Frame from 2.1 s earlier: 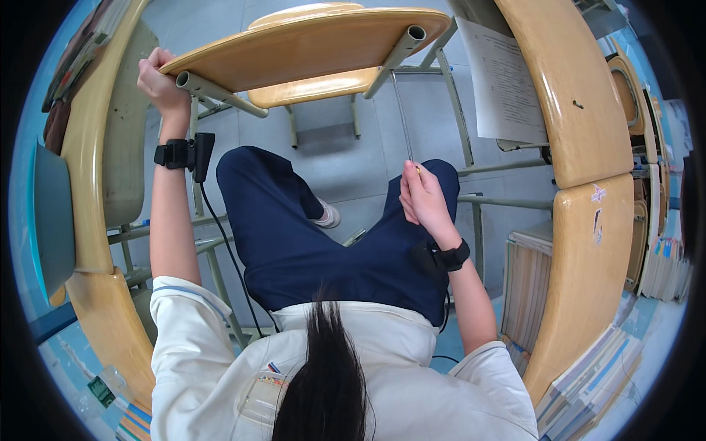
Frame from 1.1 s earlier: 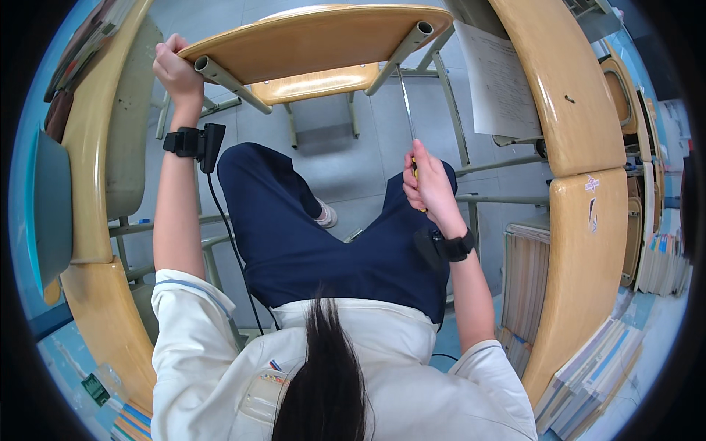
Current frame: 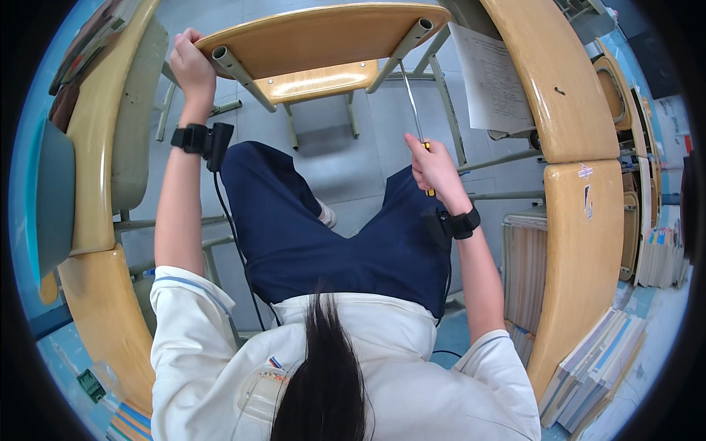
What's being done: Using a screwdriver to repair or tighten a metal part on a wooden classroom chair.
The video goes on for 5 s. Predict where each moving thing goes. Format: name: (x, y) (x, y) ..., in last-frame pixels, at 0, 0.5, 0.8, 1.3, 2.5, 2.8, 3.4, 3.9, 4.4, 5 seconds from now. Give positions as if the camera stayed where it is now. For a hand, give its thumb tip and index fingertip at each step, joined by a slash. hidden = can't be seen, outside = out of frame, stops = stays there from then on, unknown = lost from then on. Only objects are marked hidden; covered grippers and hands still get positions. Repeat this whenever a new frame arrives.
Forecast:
left hand: (179, 36)/(195, 46) (410, 102)/(406, 107) (418, 91)/(423, 98) (411, 94)/(419, 103) (418, 83)/(425, 92) (420, 82)/(419, 86) (396, 9)/(375, 6) stops
right hand: (408, 133)/(421, 155) (404, 131)/(414, 153) (418, 136)/(412, 154) (398, 153)/(408, 169) (436, 137)/(423, 146) (433, 135)/(416, 153) (426, 136)/(431, 145) (433, 133)/(422, 151) (420, 132)/(416, 155) (432, 124)/(419, 147)

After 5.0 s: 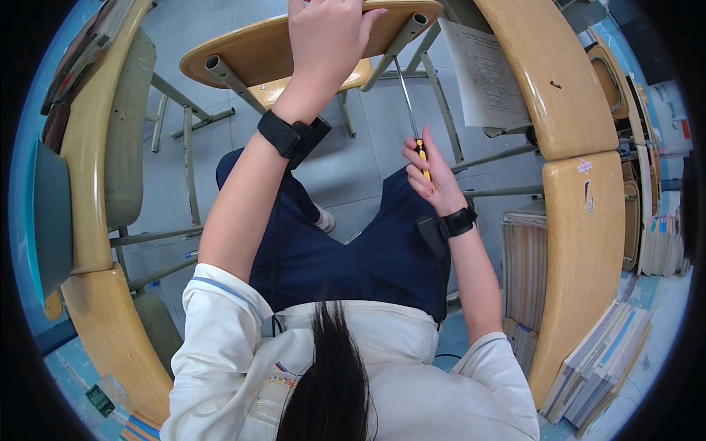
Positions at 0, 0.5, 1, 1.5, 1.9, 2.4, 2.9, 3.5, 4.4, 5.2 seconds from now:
left hand: (382, 9)/(361, 9) (385, 10)/(363, 9) (384, 19)/(362, 16) (393, 18)/(372, 14) (419, 102)/(421, 106) (401, 91)/(402, 99) (337, 17)/(333, 7) (354, 16)/(332, 14) (420, 105)/(425, 116) (414, 102)/(422, 111)
right hand: (426, 124)/(413, 148) (413, 125)/(414, 148) (417, 134)/(410, 161) (416, 135)/(419, 150) (412, 133)/(409, 153) (428, 151)/(416, 171) (427, 150)/(411, 174) (429, 146)/(419, 164) (431, 149)/(411, 160) (424, 149)/(410, 162)

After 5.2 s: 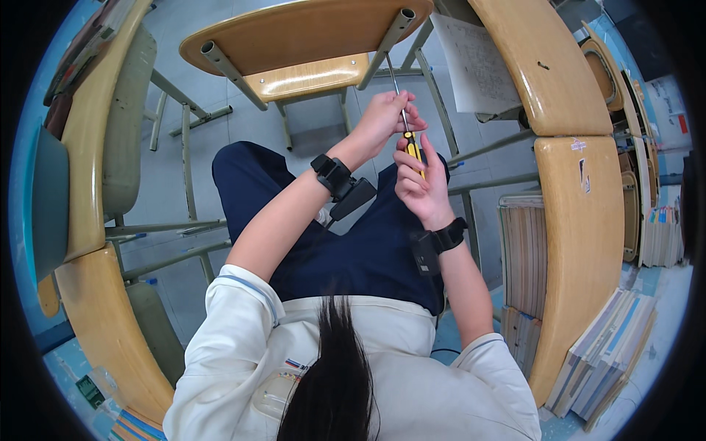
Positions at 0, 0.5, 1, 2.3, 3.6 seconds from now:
left hand: (405, 89)/(414, 99) outside outside/(327, 5) outside/(329, 4) (400, 89)/(398, 92)
right hand: (416, 135)/(402, 147) (417, 133)/(406, 151) (430, 131)/(411, 139) (404, 130)/(404, 149) (412, 116)/(404, 136)

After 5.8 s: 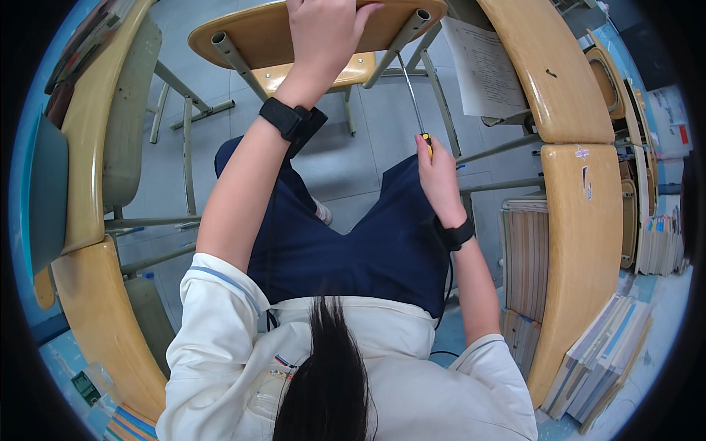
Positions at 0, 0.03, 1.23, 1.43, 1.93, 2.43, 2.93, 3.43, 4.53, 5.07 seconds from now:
left hand: (379, 5)/outside (379, 5)/outside (377, 6)/outside (379, 7)/outside (379, 6)/outside (378, 5)/outside (410, 74)/(395, 63) (423, 80)/(431, 90) (422, 80)/(430, 88) (405, 32)/(410, 13)
right hand: (419, 135)/(422, 143) (419, 135)/(423, 144) (428, 124)/(422, 146) (424, 124)/(419, 150) (415, 125)/(417, 152) (411, 128)/(424, 145) (413, 128)/(428, 144) (448, 140)/(431, 149) (434, 137)/(424, 155) (443, 131)/(437, 144)

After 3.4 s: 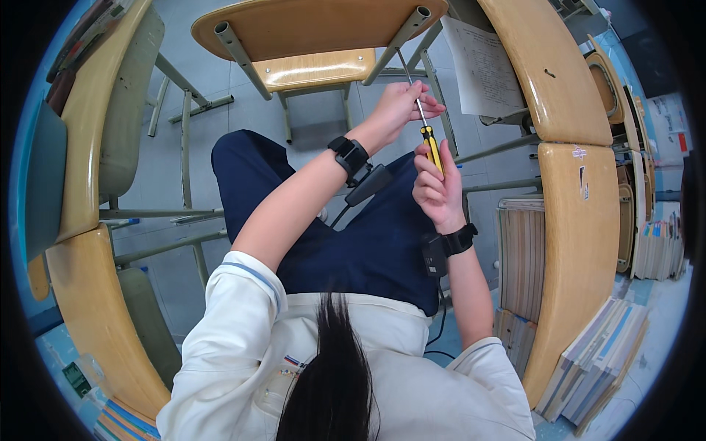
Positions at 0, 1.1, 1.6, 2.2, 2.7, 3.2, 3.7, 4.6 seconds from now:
yellow and black screwdriver: (425, 125) (422, 121) (426, 122) (424, 144) (414, 150) (408, 149) (411, 149) (414, 148)
left hand: (420, 77)/(428, 87) (419, 77)/(427, 85) (402, 28)/(408, 10) (367, 5)/outside stops
right hand: (444, 137)/(427, 145) (430, 133)/(420, 151) (440, 128)/(433, 141) (433, 149)/(430, 166) (423, 154)/(408, 174) (417, 152)/(411, 166) (408, 151)/(406, 166) (404, 152)/(413, 163)

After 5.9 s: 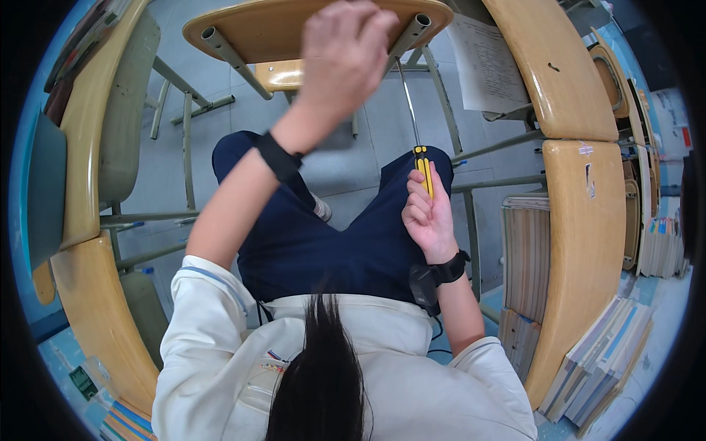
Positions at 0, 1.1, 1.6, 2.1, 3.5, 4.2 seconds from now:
left hand: (382, 38)/(394, 20) (348, 1)/outside stops
right hand: (434, 162)/(424, 175) (414, 163)/(422, 174) (423, 151)/(414, 164) (406, 154)/(415, 166) (437, 138)/(428, 152) (405, 144)/(408, 163)

